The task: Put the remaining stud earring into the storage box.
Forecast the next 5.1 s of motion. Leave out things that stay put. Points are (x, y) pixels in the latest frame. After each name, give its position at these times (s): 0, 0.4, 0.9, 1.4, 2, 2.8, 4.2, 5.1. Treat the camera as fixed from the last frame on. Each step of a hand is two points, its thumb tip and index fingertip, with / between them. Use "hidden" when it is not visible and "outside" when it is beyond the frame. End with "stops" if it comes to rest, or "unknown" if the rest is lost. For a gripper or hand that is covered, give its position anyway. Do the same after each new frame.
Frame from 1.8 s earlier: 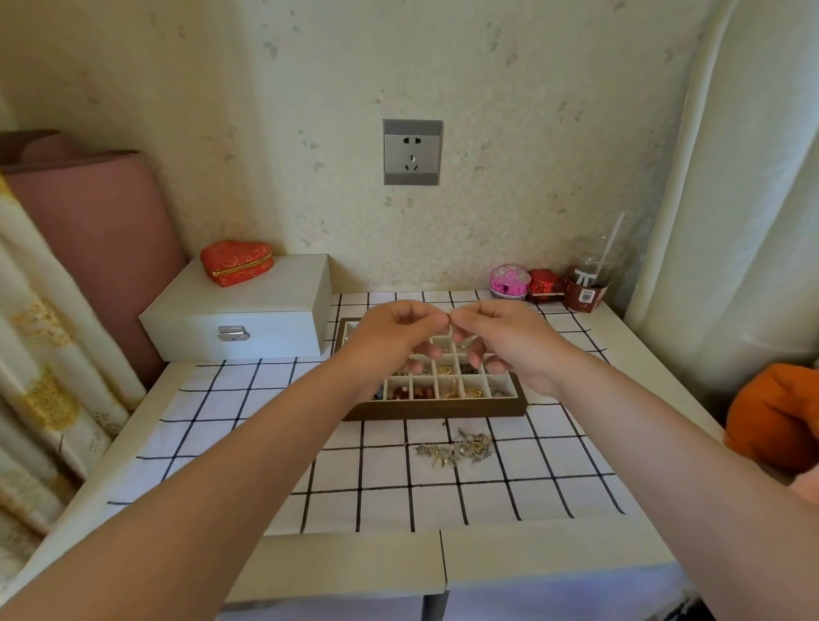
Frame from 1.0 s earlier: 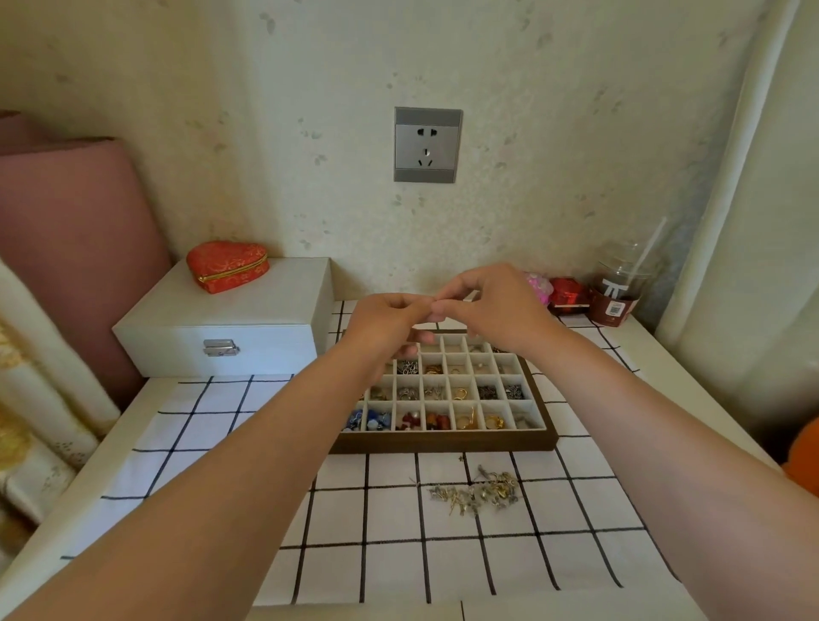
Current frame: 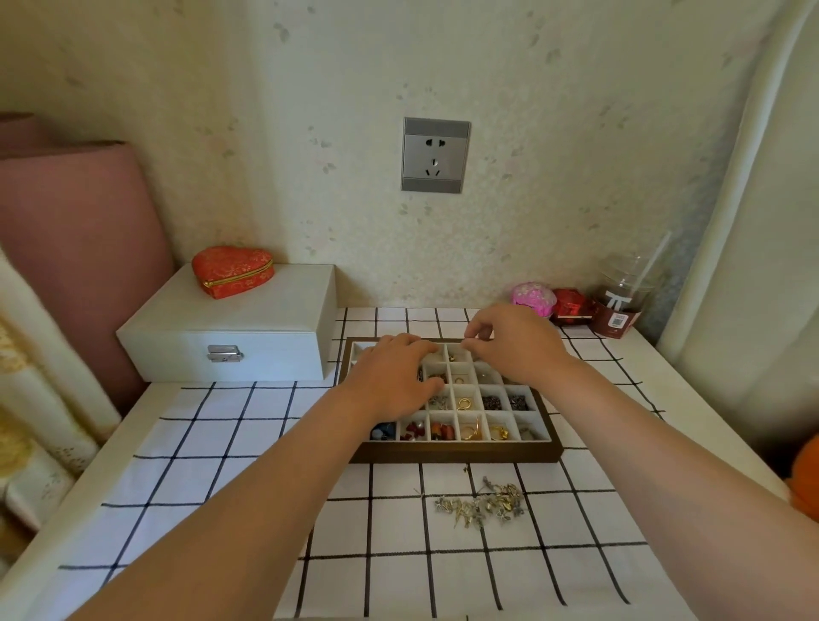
small stud earring: hidden hidden hidden (497, 504) (496, 385) (454, 323) hidden hidden
left hand: (444, 377)/(440, 337) (483, 416)/(481, 406) (496, 497)/(506, 495) (476, 502)/(483, 498) (512, 403)/(500, 388) (446, 324)/(448, 319) (470, 397)/(474, 387) (487, 480)/(499, 468)
right hand: (461, 339)/(464, 337) (493, 411)/(488, 415) (521, 498)/(513, 499) (502, 500)/(500, 500) (496, 382)/(493, 390) (460, 315)/(457, 320) (478, 382)/(470, 387) (509, 477)/(510, 482)

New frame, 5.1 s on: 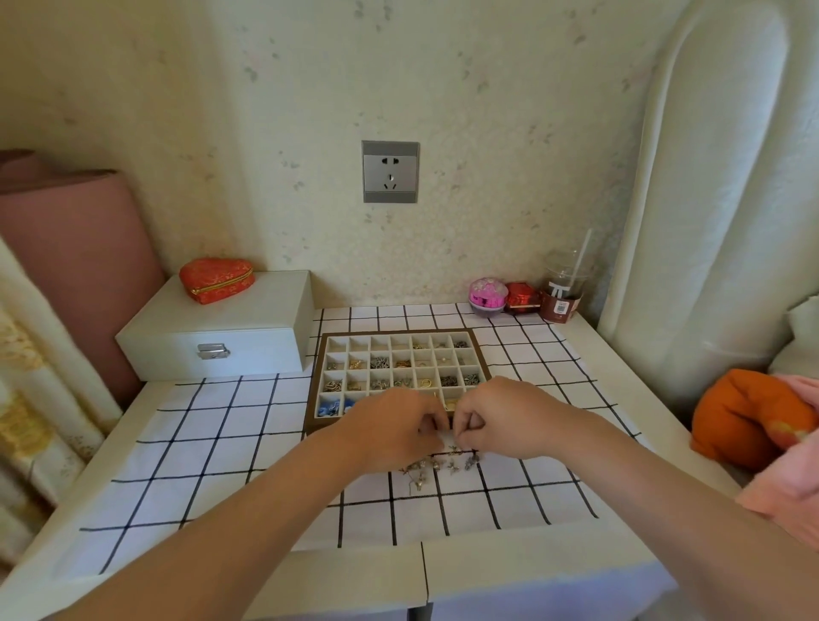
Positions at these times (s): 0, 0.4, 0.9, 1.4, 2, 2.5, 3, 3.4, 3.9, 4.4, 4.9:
small stud earring: (456, 439) (440, 377) (417, 329) (415, 355) (436, 336) (431, 340) hidden hidden hidden hidden hidden
small stud earring: hidden hidden hidden hidden hidden hidden hidden hidden hidden (449, 444) (433, 357)
left hand: (439, 439)/(450, 430) (443, 382)/(437, 375) (411, 328)/(417, 319) (405, 368)/(407, 347) (427, 363)/(434, 349) (426, 369)/(426, 349) (420, 360)/(414, 324) (414, 377)/(415, 342) (431, 439)/(442, 440) (438, 428)/(447, 423) (433, 357)/(436, 345)
right hand: (459, 436)/(459, 441) (441, 376)/(439, 378) (423, 327)/(422, 330) (412, 353)/(414, 355) (434, 329)/(434, 333) (430, 332)/(428, 337) (415, 351)/(417, 354) (433, 344)/(427, 342) (457, 449)/(447, 444) (448, 439)/(446, 442) (433, 355)/(433, 365)

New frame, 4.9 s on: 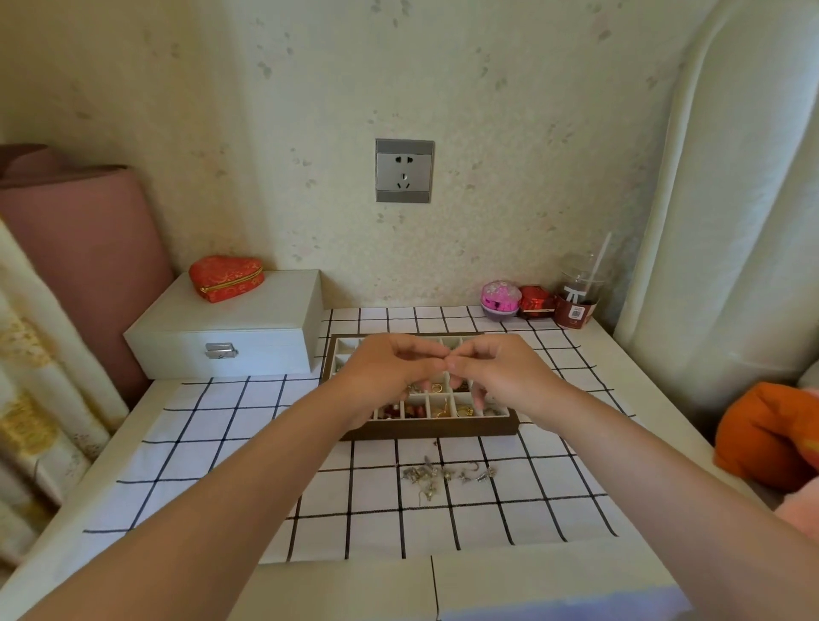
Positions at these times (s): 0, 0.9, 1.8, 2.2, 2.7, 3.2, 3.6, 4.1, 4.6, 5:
small stud earring: (445, 362) (418, 325) (441, 354) hidden hidden hidden hidden hidden hidden hidden
small stud earring: hidden hidden hidden hidden hidden hidden hidden (467, 470) (434, 332) (410, 300)
left hand: (446, 362)/(449, 350) (417, 315)/(419, 320) (417, 357)/(422, 349) (419, 367)/(427, 348) (435, 411)/(440, 411) (421, 453)/(429, 452) (426, 452)/(444, 444) (432, 444)/(443, 440) (437, 333)/(438, 331) (410, 290)/(412, 294)
right hand: (446, 360)/(446, 370) (419, 323)/(420, 319) (437, 351)/(437, 356) (432, 353)/(430, 360) (453, 427)/(446, 424) (432, 442)/(427, 448) (459, 436)/(447, 439) (468, 461)/(468, 466) (435, 330)/(433, 341) (415, 297)/(412, 295)

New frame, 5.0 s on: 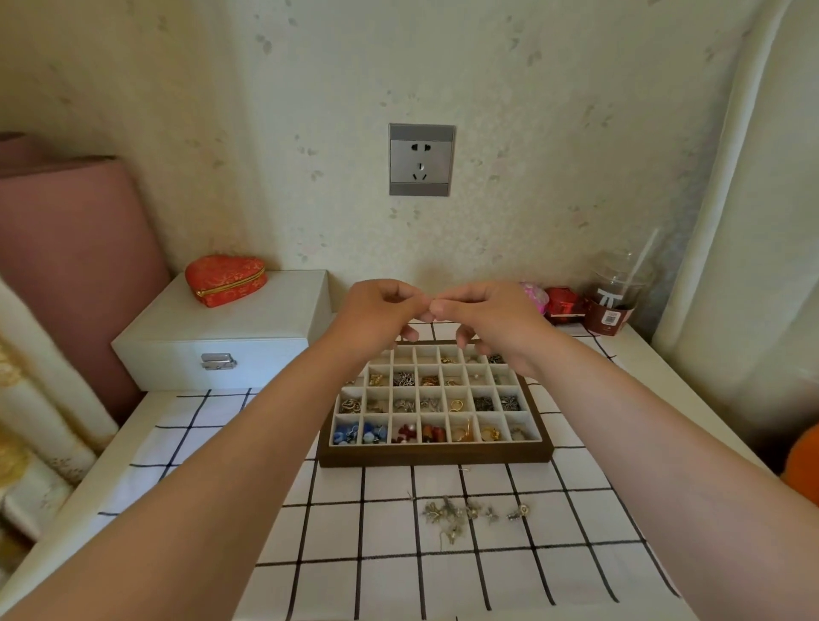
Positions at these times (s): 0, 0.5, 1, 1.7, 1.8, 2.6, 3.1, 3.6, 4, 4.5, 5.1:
small stud earring: (429, 307) (466, 327) (467, 347) hidden hidden hidden hidden hidden hidden hidden hidden
small stud earring: hidden hidden hidden hidden hidden (400, 502) (388, 451) (381, 359) (401, 300) (405, 311) (413, 350)
left hand: (428, 296)/(430, 301) (423, 347)/(451, 355) (441, 376)/(462, 378) (447, 385)/(439, 350) (445, 388)/(442, 354) (381, 486)/(402, 487) (393, 438)/(398, 459) (379, 353)/(394, 361) (400, 299)/(401, 299) (410, 310)/(402, 297) (386, 348)/(406, 336)
right hand: (434, 304)/(431, 302) (464, 322)/(463, 327) (464, 338)/(463, 343) (449, 370)/(446, 380) (449, 369)/(445, 382) (392, 495)/(396, 485) (386, 444)/(391, 447) (388, 356)/(376, 355) (406, 298)/(398, 287) (410, 310)/(405, 312) (420, 351)/(414, 359)

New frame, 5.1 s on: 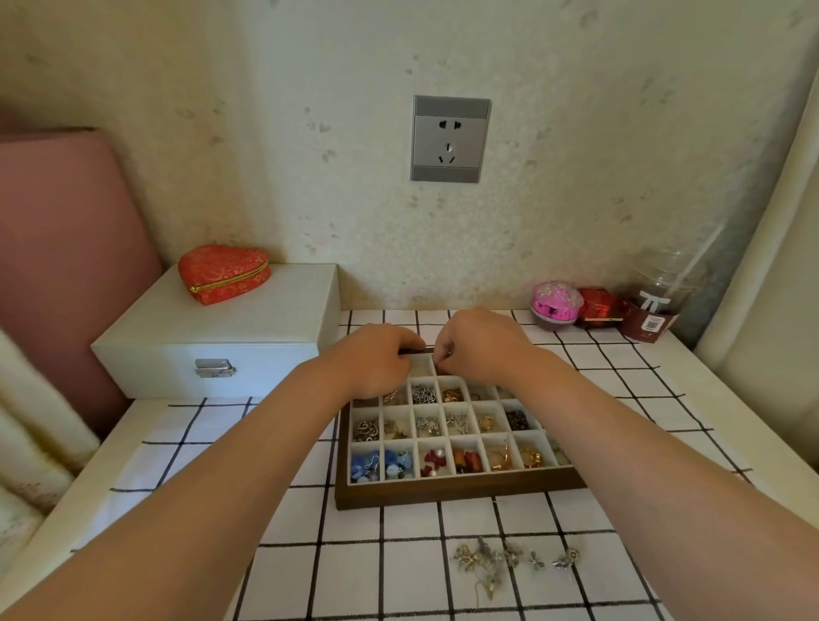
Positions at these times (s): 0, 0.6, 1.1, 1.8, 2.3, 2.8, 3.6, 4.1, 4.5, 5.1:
small stud earring: hidden hidden hidden (498, 427) (497, 380) (477, 332) (442, 359) hidden hidden hidden
small stud earring: (572, 554) (572, 554) (572, 554) (572, 554) (572, 554) (572, 554) (572, 554) (566, 541) (562, 530) (555, 513)
left hand: (405, 355)/(426, 341) (433, 376)/(451, 361) (464, 489)/(488, 460) (487, 427)/(496, 425) (493, 372)/(504, 376) (449, 337)/(458, 326) (433, 380)/(429, 340) (473, 421)/(484, 411) (552, 545)/(560, 527) (554, 531)/(555, 518)
right hand: (443, 359)/(436, 367) (474, 362)/(464, 362) (509, 505)/(489, 500) (508, 433)/(505, 432) (493, 374)/(498, 358) (480, 326)/(474, 327) (447, 356)/(437, 359) (485, 409)/(478, 415) (578, 530)/(553, 531) (562, 525)/(555, 516)

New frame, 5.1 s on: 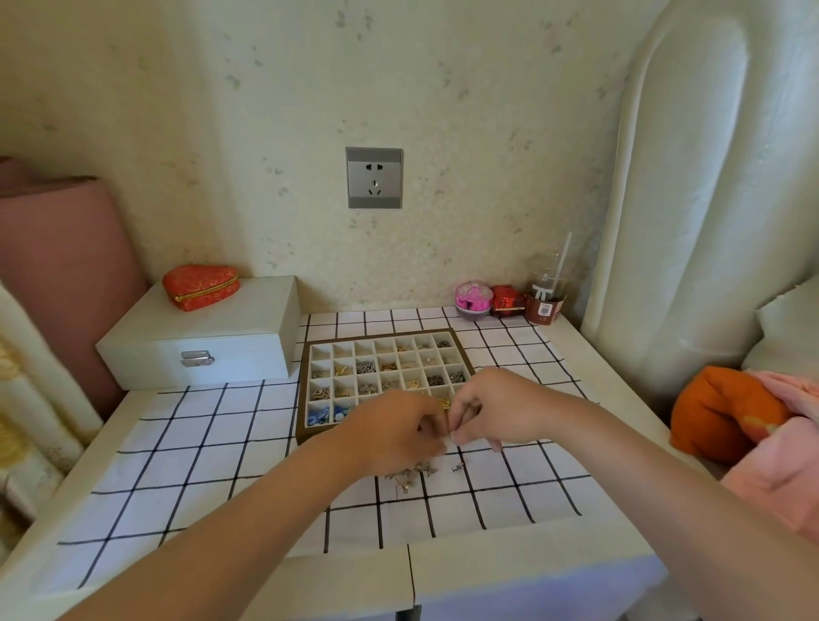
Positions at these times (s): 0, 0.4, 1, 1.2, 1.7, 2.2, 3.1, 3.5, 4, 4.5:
small stud earring: (452, 435) (420, 361) (374, 297) (366, 302) (360, 347) hidden hidden hidden hidden hidden
silver stud earring: (457, 467) (457, 467) (457, 467) (457, 467) (457, 467) (457, 467) (457, 466) (436, 429) (402, 418) (366, 310)
left hand: (446, 442)/(449, 436) (420, 358)/(417, 355) (367, 292)/(374, 296) (357, 300)/(366, 300) (364, 364)/(363, 334) (354, 363)/(356, 328) (437, 460)/(445, 460) (429, 436)/(439, 420) (403, 407)/(411, 400) (360, 301)/(363, 301)
right hand: (454, 440)/(449, 434) (419, 365)/(414, 352) (376, 296)/(373, 294) (366, 301)/(365, 304) (362, 344)/(356, 350) (372, 333)/(367, 336) (457, 473)/(449, 460) (438, 430)/(443, 438) (404, 409)/(405, 415) (365, 315)/(362, 308)

